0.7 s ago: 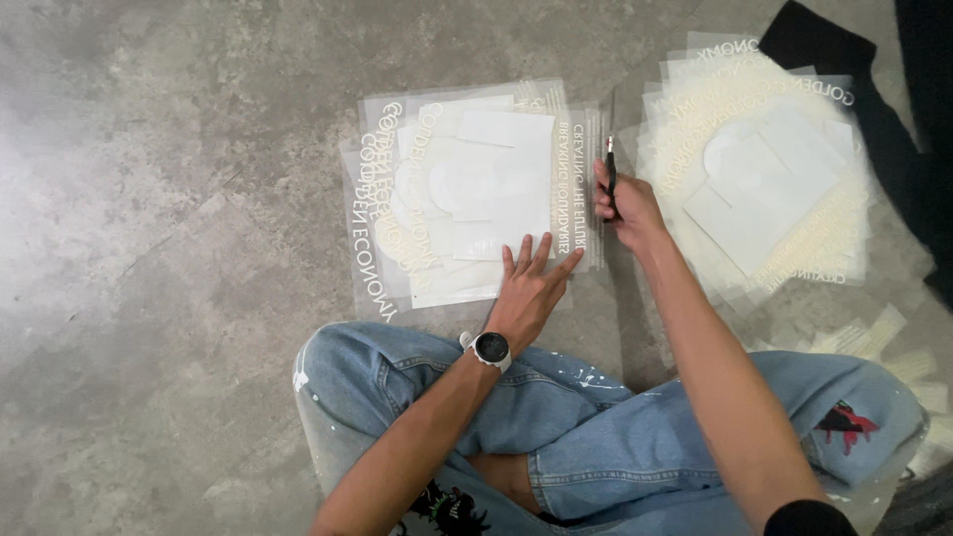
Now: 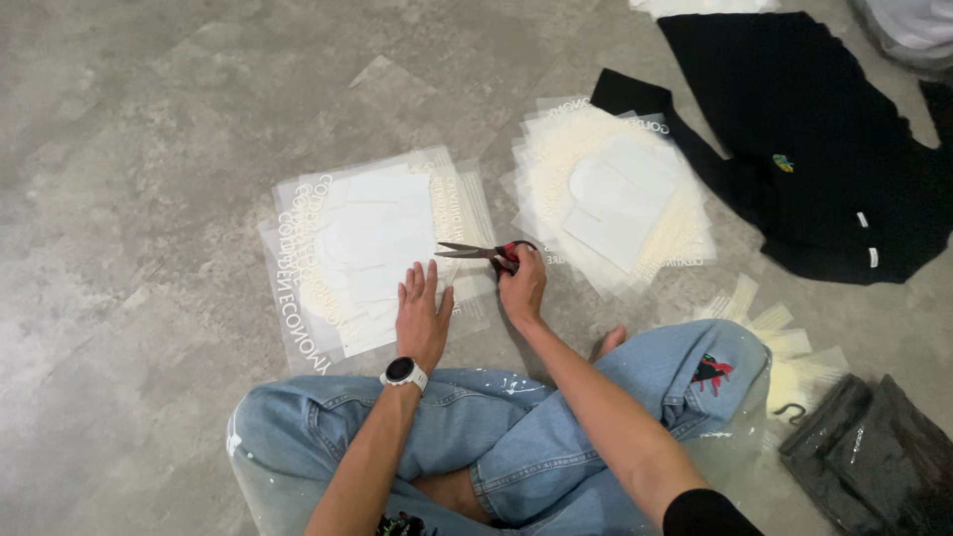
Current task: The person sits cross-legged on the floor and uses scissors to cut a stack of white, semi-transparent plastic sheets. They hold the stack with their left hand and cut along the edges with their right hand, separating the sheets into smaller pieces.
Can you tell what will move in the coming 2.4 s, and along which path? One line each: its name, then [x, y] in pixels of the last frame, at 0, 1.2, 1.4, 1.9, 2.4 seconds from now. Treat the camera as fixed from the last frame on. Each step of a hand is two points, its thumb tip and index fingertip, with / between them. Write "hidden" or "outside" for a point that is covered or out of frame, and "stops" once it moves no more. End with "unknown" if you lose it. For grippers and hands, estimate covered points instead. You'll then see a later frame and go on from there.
scissors with black and red handles: [488, 253] [859, 275] [714, 206] [525, 187] [702, 202]
translucent plastic sheet with white print and lettering: [384, 235] [384, 235] [384, 235] [468, 225] [633, 198]
left hand: [452, 291]/[435, 262] [450, 280]/[450, 256] [457, 282]/[459, 255] [495, 303]/[505, 270] [456, 286]/[446, 276]
right hand: [500, 265]/[510, 256] [807, 285]/[815, 300] [661, 227]/[648, 233] [523, 211]/[523, 214] [667, 220]/[680, 221]

